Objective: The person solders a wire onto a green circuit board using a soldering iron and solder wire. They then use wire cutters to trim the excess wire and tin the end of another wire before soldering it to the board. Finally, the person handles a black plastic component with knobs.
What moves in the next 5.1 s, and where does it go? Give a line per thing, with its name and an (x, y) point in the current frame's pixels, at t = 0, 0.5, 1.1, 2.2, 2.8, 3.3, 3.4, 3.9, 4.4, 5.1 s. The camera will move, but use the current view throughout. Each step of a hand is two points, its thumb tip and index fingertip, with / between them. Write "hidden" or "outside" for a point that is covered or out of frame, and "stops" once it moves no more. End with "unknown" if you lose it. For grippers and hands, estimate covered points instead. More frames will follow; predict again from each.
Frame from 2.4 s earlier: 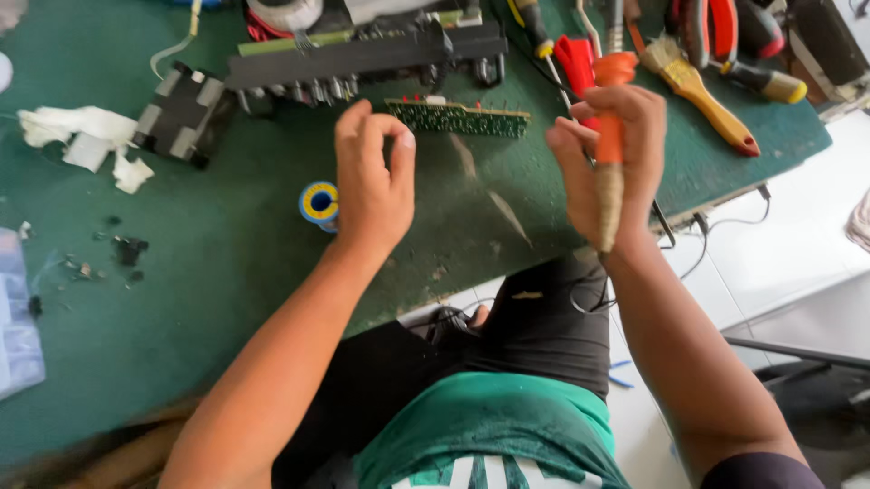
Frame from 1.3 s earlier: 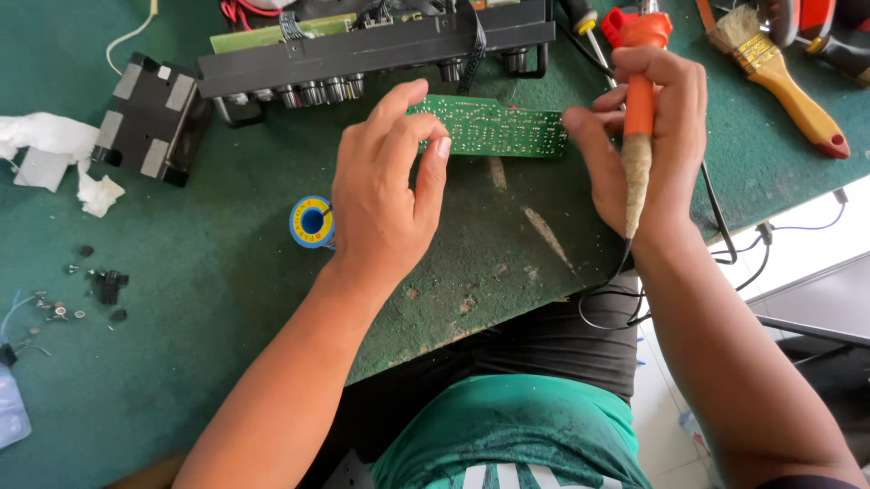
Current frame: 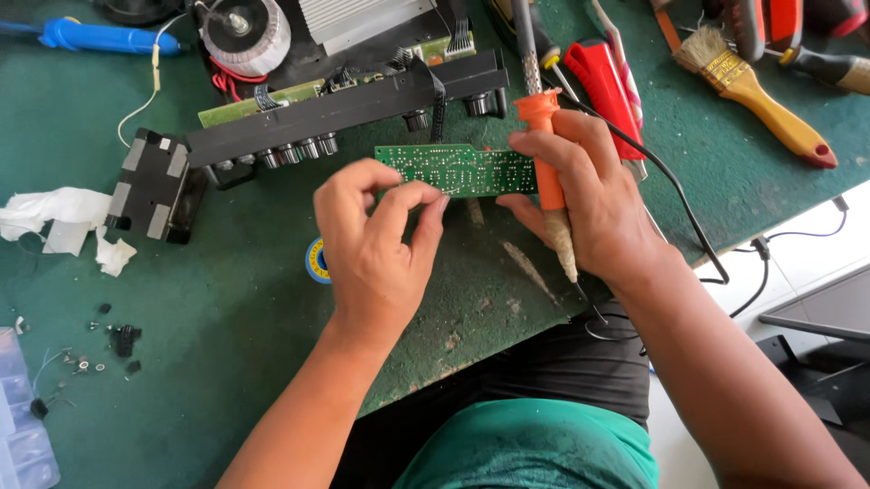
orange-handled soldering iron: (541, 133) (541, 133) (628, 159) (596, 264) (586, 263) (587, 264) (587, 264) (587, 263) (587, 265) (626, 253)
right hand: (505, 194)/(522, 137) (508, 195)/(521, 138) (648, 197)/(635, 149) (607, 288)/(606, 258) (593, 283)/(596, 256) (596, 282)/(600, 258) (595, 282)/(599, 258) (590, 284)/(598, 259) (590, 282)/(598, 259) (643, 268)/(655, 250)

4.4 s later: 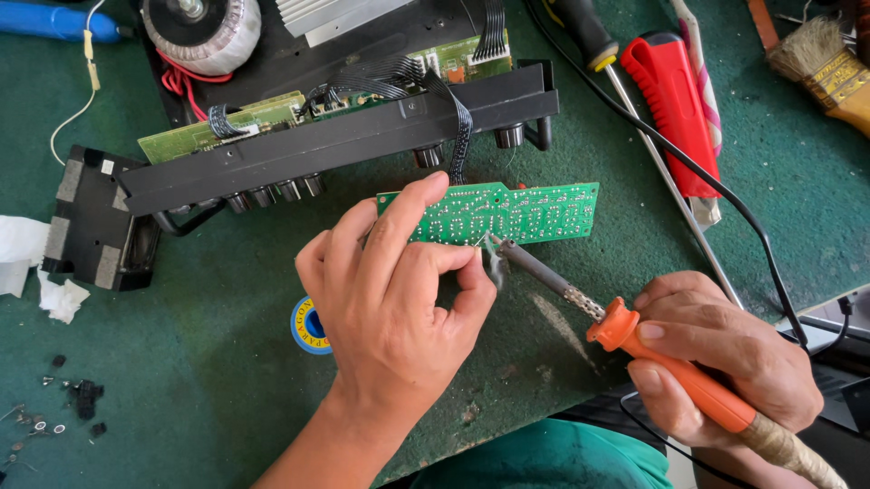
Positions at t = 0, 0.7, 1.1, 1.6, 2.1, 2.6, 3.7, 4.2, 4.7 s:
orange-handled soldering iron: (636, 340) (690, 334) (749, 304) (509, 206) (529, 203) (685, 340) (639, 339) (631, 337) (632, 336)
green circuit board: (489, 215) (488, 217) (497, 220) (455, 228) (467, 223) (481, 220) (493, 211) stops
left hand: (450, 242)/(453, 270) (448, 243)/(449, 274) (461, 248)/(455, 280) (461, 256)/(453, 271) (459, 254)/(451, 270) (440, 256)/(438, 280) (446, 253)/(447, 275) stops
right hand: (641, 365)/(650, 333) (716, 360)/(732, 336) (783, 326)/(784, 311) (502, 282)/(480, 231) (510, 262)/(513, 253) (715, 383)/(734, 346) (647, 371)/(662, 337) (636, 365)/(651, 334) (637, 367)/(651, 335)

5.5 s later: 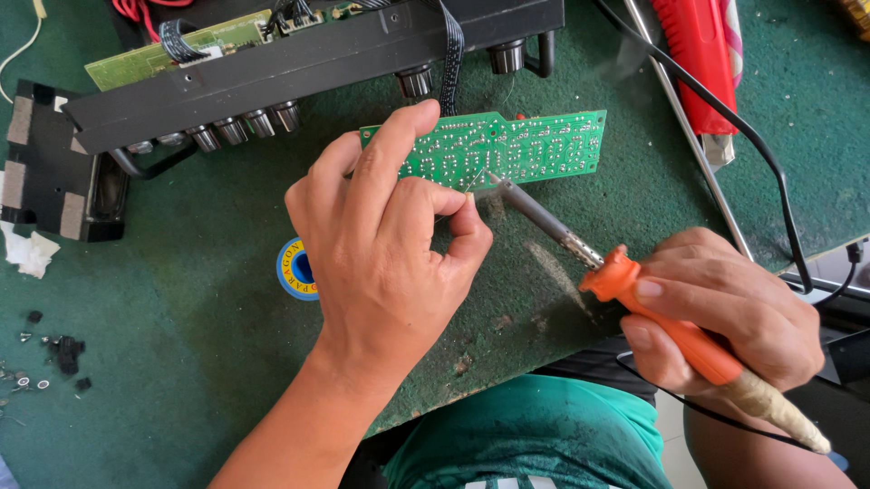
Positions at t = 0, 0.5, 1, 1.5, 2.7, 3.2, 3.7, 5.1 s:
orange-handled soldering iron: (632, 288) (629, 288) (631, 287) (637, 289) (818, 275) (710, 292) outside outside
strand of solder wire: (473, 183) (473, 185) (475, 184) (476, 184) (458, 214) (447, 246) hidden hidden
left hand: (436, 195)/(437, 219) (438, 194)/(439, 219) (444, 187)/(441, 217) (447, 187)/(442, 214) (443, 223)/(429, 240) (426, 261)/(416, 264) (407, 255)/(415, 254) (436, 262)/(427, 259)
right hand: (637, 319)/(651, 288) (634, 319)/(649, 288) (634, 319)/(648, 287) (641, 322)/(655, 289) (850, 309)/(866, 275) (660, 346)/(665, 287) outside outside

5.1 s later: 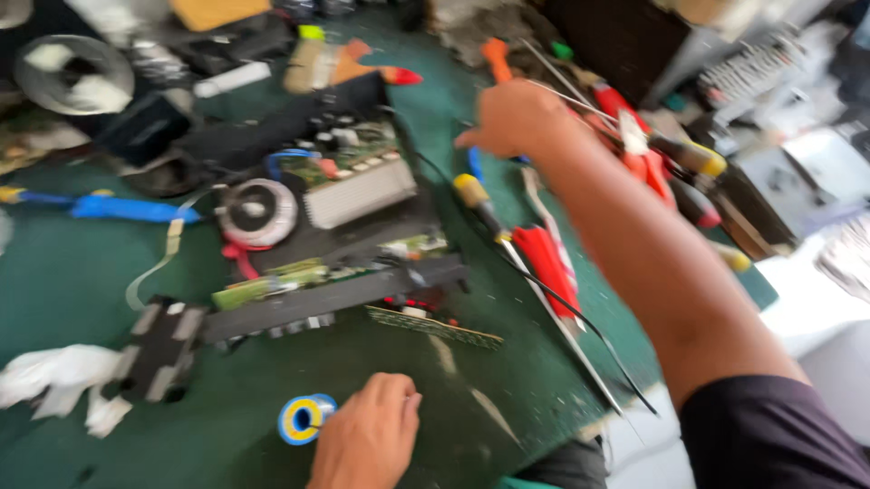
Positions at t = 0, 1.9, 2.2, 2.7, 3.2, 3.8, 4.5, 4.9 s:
blue-handled wire cutters: (476, 156) (834, 151) outside outside outside (484, 451) (470, 465) (458, 467)
short piece of white wire: hidden hidden hidden hidden hidden (443, 484) outside outside
right hand: (456, 139)/(499, 118) (773, 144)/(766, 150) (844, 40)/(847, 47) (843, 6)/(842, 14) (802, 178)/(794, 169) (450, 486)/(447, 468) outside/(431, 471) outside/(422, 480)

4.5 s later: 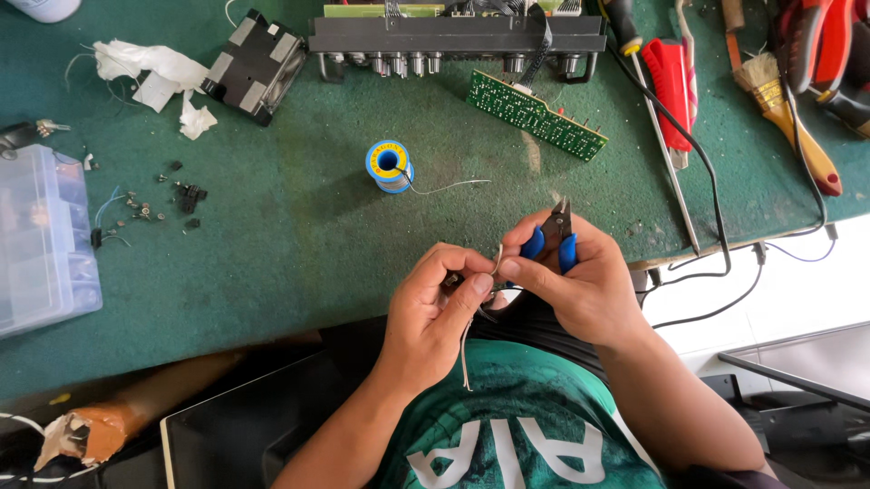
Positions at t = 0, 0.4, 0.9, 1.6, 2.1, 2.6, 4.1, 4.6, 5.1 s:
blue-handled wire cutters: (556, 239) (546, 235) (532, 229) (629, 197) outside outside (588, 264) (622, 239) (613, 231)
small electronic module with white leads: (454, 283) (449, 282) (445, 270) (502, 230) hidden hidden (496, 297) (527, 287) (482, 266)
short piece of white wire: (498, 258) (488, 267) (483, 250) (560, 215) hidden hidden (538, 280) (572, 262) (554, 255)
left hand: (492, 280)/(498, 271) (483, 278)/(485, 270) (470, 261)/(470, 259) (549, 233)/(542, 224) (523, 250)/(528, 242) (424, 264)/(427, 258) (518, 286)/(521, 287) (503, 240)/(519, 252) (470, 234)/(469, 233)
right hand: (500, 266)/(511, 239) (490, 266)/(502, 243) (497, 251)/(497, 251) (576, 213)/(579, 217) outside outside (559, 274)/(552, 282) (603, 252)/(602, 266) (577, 244)/(572, 245)

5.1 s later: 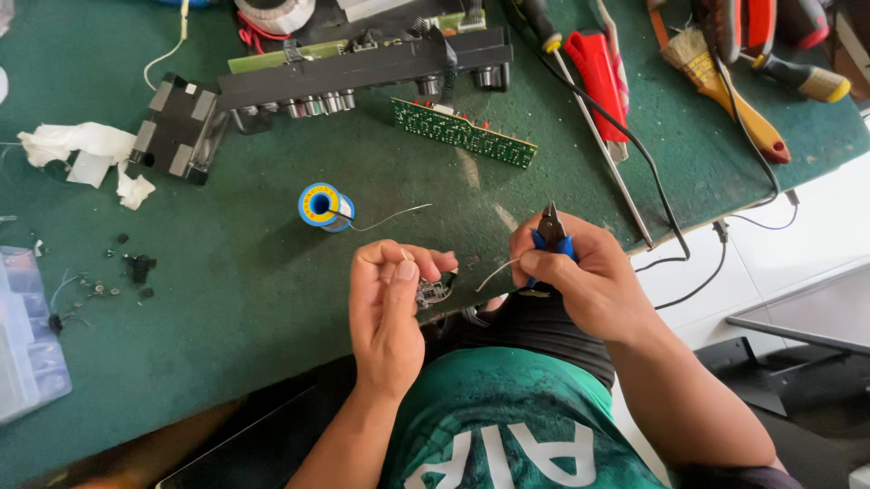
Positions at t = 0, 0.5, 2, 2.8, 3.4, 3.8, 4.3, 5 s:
blue-handled wire cutters: (551, 239) (542, 251) (503, 302) (531, 315) (478, 309) (471, 317) (485, 321) (487, 327)
small electronic module with white leads: (434, 289) hidden (249, 319) stops
short piece of white wire: (496, 272) (490, 278) (465, 292) (449, 289) (440, 294) (447, 299) (448, 305) (452, 310)
left hand: (405, 266)/(406, 265) (271, 270)/(265, 262) (459, 294)/(461, 285) (446, 304)/(444, 284) (444, 313)/(434, 292) (448, 318)/(438, 295) (453, 318)/(444, 309) (456, 320)/(449, 320)
right hand: (517, 257)/(513, 258) (505, 266)/(507, 266) (491, 311)/(481, 269) (514, 351)/(529, 303) (480, 330)/(483, 330) (476, 332)/(481, 338) (477, 333)/(501, 344) (478, 340)/(501, 349)

